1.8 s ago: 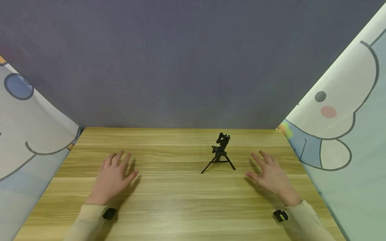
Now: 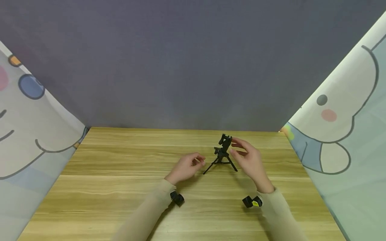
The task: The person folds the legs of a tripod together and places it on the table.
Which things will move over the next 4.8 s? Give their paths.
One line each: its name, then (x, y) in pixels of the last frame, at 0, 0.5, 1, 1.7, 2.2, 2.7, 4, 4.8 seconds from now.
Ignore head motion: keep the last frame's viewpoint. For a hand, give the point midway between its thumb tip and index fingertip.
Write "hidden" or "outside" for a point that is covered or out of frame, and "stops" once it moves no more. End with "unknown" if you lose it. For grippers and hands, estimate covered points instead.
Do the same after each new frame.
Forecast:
left hand: (205, 164) (215, 164) (218, 163) (219, 164) stops
right hand: (232, 145) (228, 141) stops

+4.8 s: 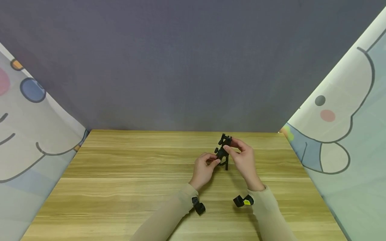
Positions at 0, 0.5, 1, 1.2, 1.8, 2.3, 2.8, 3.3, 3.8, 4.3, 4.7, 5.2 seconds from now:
right hand: (227, 144) (229, 152) (228, 161) (227, 164) (227, 166) (227, 165) (226, 164) (230, 163) (233, 163) (234, 163) (233, 163) (228, 165)

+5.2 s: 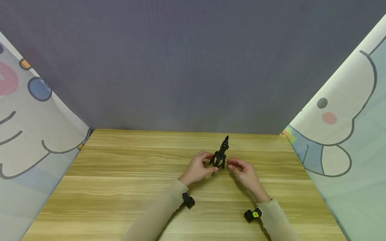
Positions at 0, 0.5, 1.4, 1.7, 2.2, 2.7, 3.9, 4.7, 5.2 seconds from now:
black mini tripod: (220, 155) (219, 155) (220, 154) (219, 155) (220, 155) (219, 155) (218, 153) (206, 154) (202, 155)
left hand: (217, 164) (216, 164) (216, 164) (215, 167) (215, 173) (215, 173) (201, 160) (189, 154) (186, 154)
right hand: (229, 166) (225, 169) (228, 163) (233, 155) (235, 144) (226, 142) (237, 142) (229, 153) (223, 158)

